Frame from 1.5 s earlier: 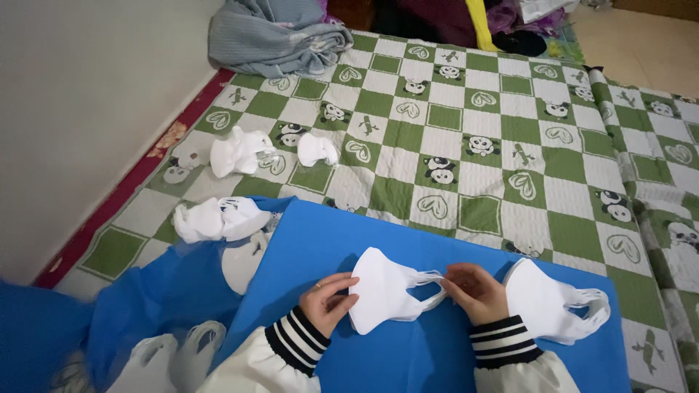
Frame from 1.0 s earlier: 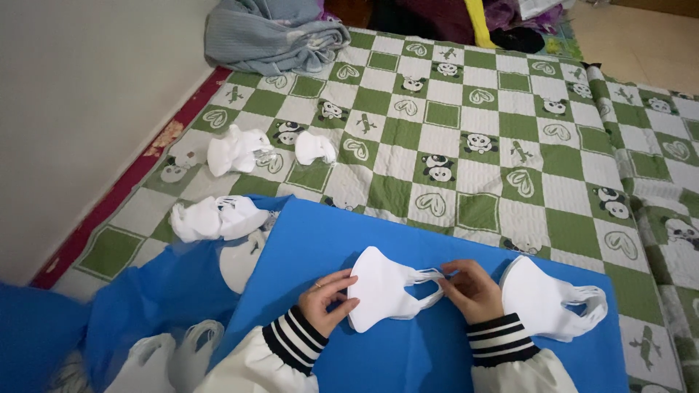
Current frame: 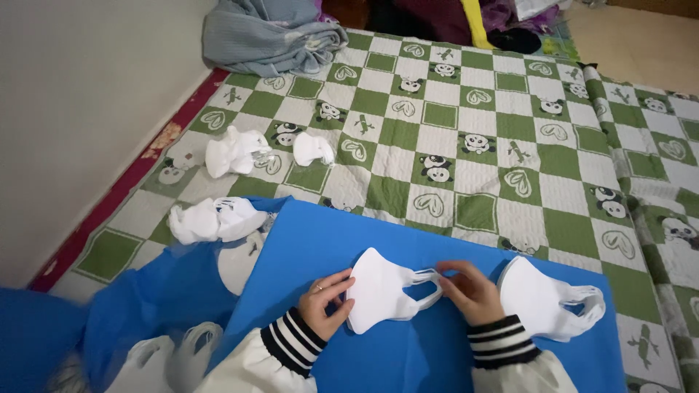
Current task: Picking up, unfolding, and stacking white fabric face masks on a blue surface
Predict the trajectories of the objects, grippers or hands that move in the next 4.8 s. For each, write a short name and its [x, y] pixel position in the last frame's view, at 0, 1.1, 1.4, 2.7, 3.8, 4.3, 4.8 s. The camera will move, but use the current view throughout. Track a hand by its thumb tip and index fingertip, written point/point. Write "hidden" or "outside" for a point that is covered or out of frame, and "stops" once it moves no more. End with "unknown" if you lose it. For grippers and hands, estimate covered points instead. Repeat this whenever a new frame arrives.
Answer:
white fabric face mask: [534, 299] [535, 288] [477, 336] [379, 295] stops
left hand: [352, 300]/[353, 280] [354, 298]/[355, 280] [362, 320]/[364, 292] [355, 305]/[351, 286] [354, 304]/[354, 286] [362, 320]/[352, 276] [369, 338]/[349, 270]
right hand: [444, 279]/[440, 266] [548, 272]/[562, 265] [493, 327]/[497, 307] [444, 282]/[439, 271] [442, 283]/[440, 279] [442, 283]/[441, 271] [438, 282]/[435, 272]

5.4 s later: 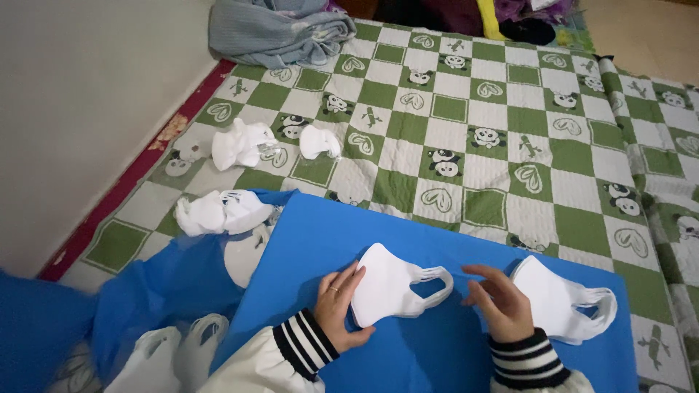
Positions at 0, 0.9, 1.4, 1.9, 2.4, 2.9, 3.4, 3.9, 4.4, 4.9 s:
white fabric face mask: [546, 297] [546, 297] [540, 295] [544, 290] [551, 272] [417, 329] [387, 304] [387, 276] stops
left hand: [375, 327]/[364, 268] [377, 326]/[365, 268] [375, 325]/[365, 265] [376, 326]/[365, 263] [383, 326]/[365, 263] [366, 326]/[373, 294] [355, 299]/[347, 288] [360, 291]/[354, 267] stops
right hand: [471, 284]/[465, 269] [542, 249]/[547, 231] [533, 271]/[538, 265] [554, 264]/[557, 266] [564, 261]/[565, 260] [407, 316]/[412, 317] [422, 307]/[411, 282] [444, 278]/[434, 273] [444, 274]/[451, 291] [444, 275]/[459, 294]

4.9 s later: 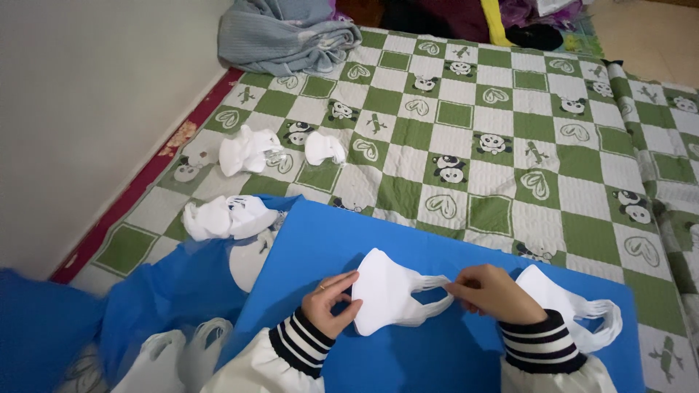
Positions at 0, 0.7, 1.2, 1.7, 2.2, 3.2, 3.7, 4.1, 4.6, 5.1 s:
white fabric face mask: [387, 291] [388, 294] [401, 291] [401, 291] [401, 291] [401, 291] [401, 291] [401, 291] hidden hidden
white fabric face mask: [548, 295] [548, 295] [548, 295] [548, 295] [576, 318] [592, 310] [408, 351] [385, 308] [385, 295] [389, 295]
left hand: [362, 301]/[356, 274] [363, 303]/[357, 277] [362, 300]/[355, 275] [363, 303]/[361, 280] [363, 304]/[362, 285] [358, 304]/[355, 276] [367, 345]/[375, 319] [353, 305]/[353, 291] [355, 296]/[350, 283] [359, 304]/[355, 281]
right hand: [446, 285]/[460, 304] [445, 285]/[462, 301] [545, 277]/[549, 265] [552, 297]/[550, 276] [548, 293]/[546, 285] [542, 313]/[541, 302] [402, 342]/[406, 332] [429, 309]/[423, 288] [440, 281]/[438, 284] [443, 281]/[441, 273]

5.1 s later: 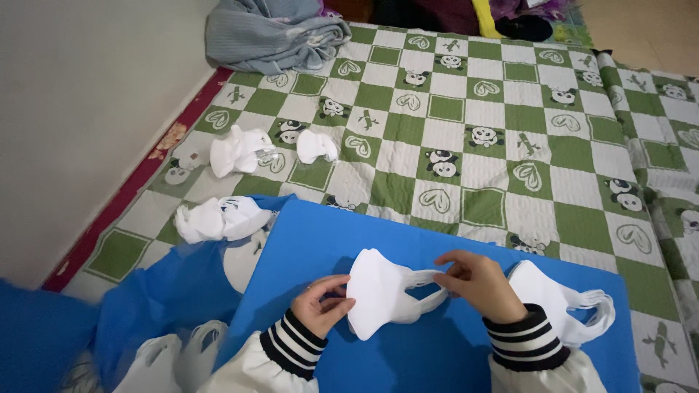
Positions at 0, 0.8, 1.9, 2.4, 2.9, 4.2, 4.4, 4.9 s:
white fabric face mask: [543, 294] [543, 294] [543, 294] [543, 294] [540, 305] [399, 348] [391, 340] [378, 295]
left hand: [352, 302]/[348, 279] [371, 334]/[363, 279] [369, 332]/[359, 277] [369, 330]/[358, 278] [369, 331]/[358, 279] [363, 348]/[369, 318] [364, 335]/[362, 331] [354, 306]/[345, 278]
right hand: [436, 276]/[433, 268] [436, 284]/[433, 267] [542, 281]/[539, 259] [552, 289]/[551, 271] [543, 287]/[546, 284] [409, 324]/[416, 321] [401, 320]/[402, 306] [441, 284]/[430, 274]

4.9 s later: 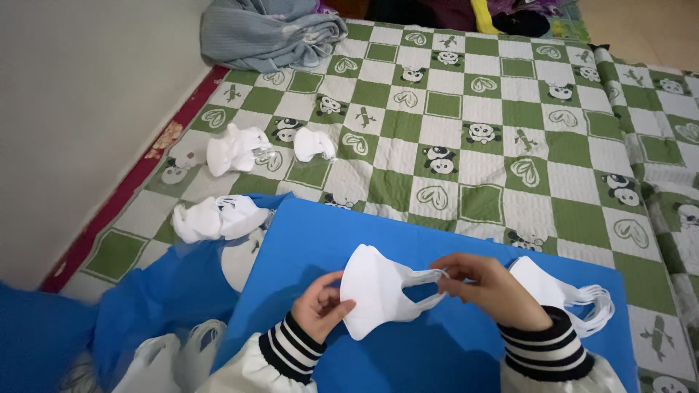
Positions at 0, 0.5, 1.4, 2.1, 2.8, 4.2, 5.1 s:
white fabric face mask: [542, 286] [542, 286] [542, 286] [542, 286] [542, 286] [538, 295] [480, 309]
left hand: [352, 303]/[343, 275] [354, 306]/[345, 272] [354, 306]/[348, 278] [369, 329]/[366, 290] [368, 329]/[364, 289] [366, 331]/[364, 291] [348, 313]/[352, 299]
right hand: [438, 281]/[427, 270] [439, 273]/[434, 276] [436, 273]/[434, 276] [434, 275]/[428, 275] [494, 276]/[483, 257] [552, 273]/[556, 269] [498, 290]/[498, 288]

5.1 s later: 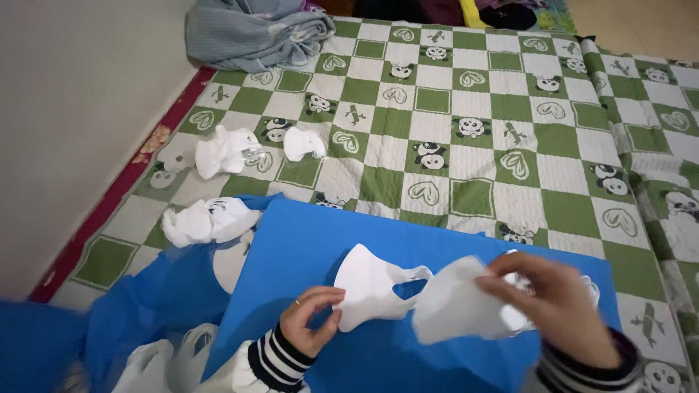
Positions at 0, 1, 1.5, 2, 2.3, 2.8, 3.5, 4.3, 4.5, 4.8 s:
white fabric face mask: [461, 302] [365, 292] stops
left hand: [337, 311]/[341, 297] [335, 302]/[338, 278] [331, 299]/[333, 280] [335, 301]/[334, 281] [339, 305]/[335, 280] [339, 303]/[336, 281] [357, 332]/[341, 277] [353, 329]/[338, 276] stops
right hand: [485, 283]/[486, 280] [422, 274]/[419, 274] [425, 269]/[420, 269] [425, 269]/[419, 262] [426, 271]/[421, 263] [428, 271]/[422, 265] [433, 274]/[426, 264] [522, 274]/[530, 252] [521, 276]/[523, 262] [527, 271]/[531, 258]

